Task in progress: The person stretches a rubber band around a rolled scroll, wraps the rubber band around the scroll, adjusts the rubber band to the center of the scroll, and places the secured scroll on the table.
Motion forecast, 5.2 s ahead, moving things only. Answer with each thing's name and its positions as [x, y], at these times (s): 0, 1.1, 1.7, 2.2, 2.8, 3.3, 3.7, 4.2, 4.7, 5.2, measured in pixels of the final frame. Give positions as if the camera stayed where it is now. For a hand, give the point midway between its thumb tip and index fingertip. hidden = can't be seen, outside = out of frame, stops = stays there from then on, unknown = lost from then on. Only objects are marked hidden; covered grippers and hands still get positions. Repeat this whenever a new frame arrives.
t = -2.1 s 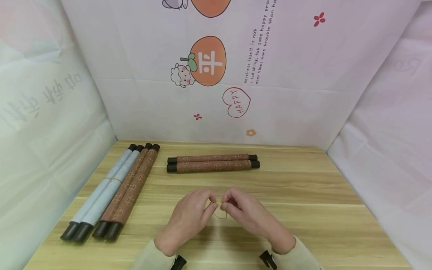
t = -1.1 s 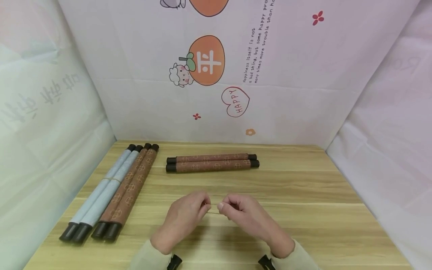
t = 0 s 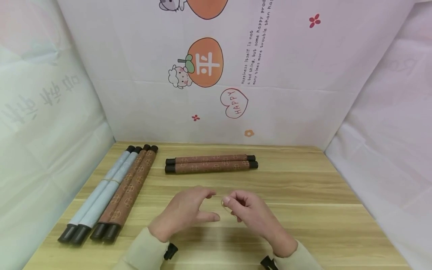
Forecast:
brown patterned scroll: [212, 164] [212, 164] [212, 163] [212, 164] [210, 166] [208, 171] [206, 175] [205, 179] stops
thin tan rubber band: [223, 203] [222, 215] [221, 218] [221, 219] stops
left hand: [222, 205] [218, 166] [215, 163] [214, 164] [211, 166] [209, 171] [208, 174] [206, 179] [215, 180] [225, 181]
right hand: [229, 204] [227, 214] [225, 215] [224, 217] [223, 217] stops

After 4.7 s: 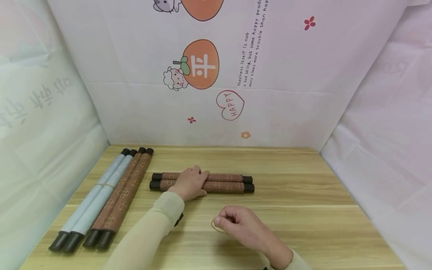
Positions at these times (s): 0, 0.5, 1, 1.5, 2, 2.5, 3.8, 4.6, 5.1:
brown patterned scroll: [203, 182] [203, 183] [202, 184] [200, 184] [198, 186] [197, 190] [191, 200] [189, 204] [192, 206]
thin tan rubber band: [217, 225] [216, 226] [218, 225] [218, 226] [218, 226] [223, 219] [262, 192] [252, 189] [242, 199]
left hand: [212, 183] [222, 184] [223, 185] [222, 181] [221, 181] [220, 182] [216, 192] [216, 199] [220, 204]
right hand: [221, 224] [221, 224] [222, 224] [222, 224] [223, 224] [228, 218] [270, 177] [251, 188] [242, 200]

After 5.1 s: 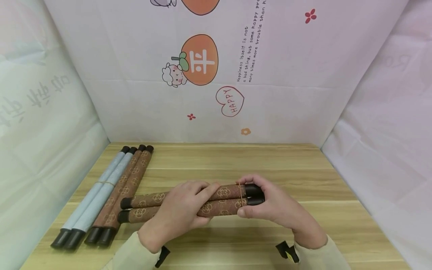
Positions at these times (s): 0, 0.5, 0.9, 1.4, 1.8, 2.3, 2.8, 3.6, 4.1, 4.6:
brown patterned scroll: [192, 203] [192, 204] [192, 202] [189, 204] [188, 204] [186, 206] [183, 206] [181, 203] [177, 202] [177, 202]
thin tan rubber band: [242, 197] [241, 197] [241, 196] [239, 195] [238, 195] [233, 193] [229, 189] [227, 188] [224, 188] [224, 196]
left hand: [220, 201] [221, 202] [221, 200] [223, 201] [226, 201] [222, 197] [222, 193] [218, 187] [216, 184] [215, 183]
right hand: [242, 197] [242, 195] [244, 188] [246, 184] [246, 184] [246, 185] [246, 191] [234, 209] [235, 216] [241, 237]

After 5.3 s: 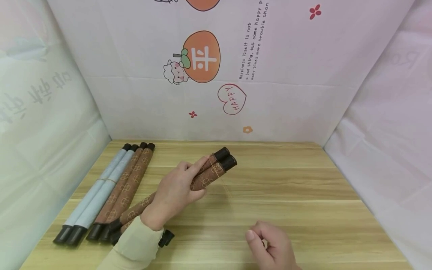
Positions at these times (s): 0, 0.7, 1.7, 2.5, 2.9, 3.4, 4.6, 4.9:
brown patterned scroll: [177, 194] [185, 193] [190, 203] [183, 202] [183, 204] [182, 207] [175, 212] [175, 214]
thin tan rubber band: [223, 184] [228, 176] [234, 200] [247, 202] [242, 197] [238, 201] [230, 197] [230, 195]
left hand: [211, 173] [217, 178] [224, 199] [230, 200] [234, 201] [231, 202] [222, 198] [224, 201]
right hand: [256, 237] [267, 206] [258, 188] [248, 188] [242, 193] [240, 191] [243, 193] [241, 190]

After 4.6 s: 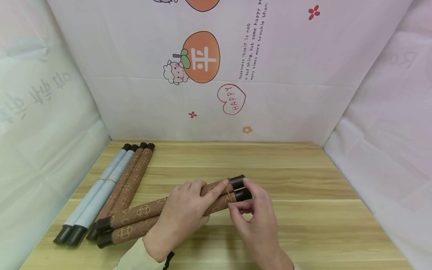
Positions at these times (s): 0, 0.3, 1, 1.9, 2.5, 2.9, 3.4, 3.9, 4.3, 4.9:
brown patterned scroll: [175, 211] [175, 213] [174, 214] [181, 218] [183, 220] [183, 221] [186, 219] [195, 216] [203, 214] [205, 211]
left hand: [222, 198] [223, 201] [222, 203] [222, 208] [224, 211] [226, 212] [229, 213] [213, 211] [196, 215] [195, 210]
right hand: [242, 193] [240, 189] [236, 199] [237, 204] [238, 211] [234, 214] [228, 214] [235, 214] [241, 211] [244, 208]

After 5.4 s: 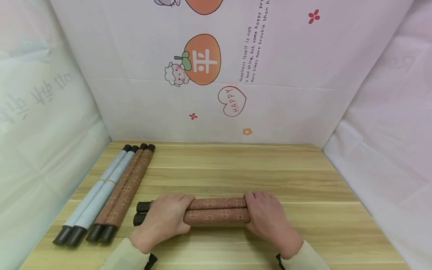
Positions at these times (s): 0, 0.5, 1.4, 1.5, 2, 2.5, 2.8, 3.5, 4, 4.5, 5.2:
brown patterned scroll: [205, 212] [205, 212] [207, 214] [208, 214] [210, 216] [205, 213] [204, 212] [207, 212] [210, 214] [214, 215] [210, 213]
thin tan rubber band: [245, 211] hidden hidden hidden hidden [240, 207] [240, 207] hidden hidden hidden [236, 209]
left hand: [195, 211] [195, 212] [198, 216] [199, 216] [202, 216] [196, 214] [196, 213] [198, 213] [202, 215] stops
right hand: [252, 213] [248, 213] [241, 214] [239, 215] [233, 219] [244, 212] [249, 212] [242, 214] [237, 215] [232, 218] [237, 212]

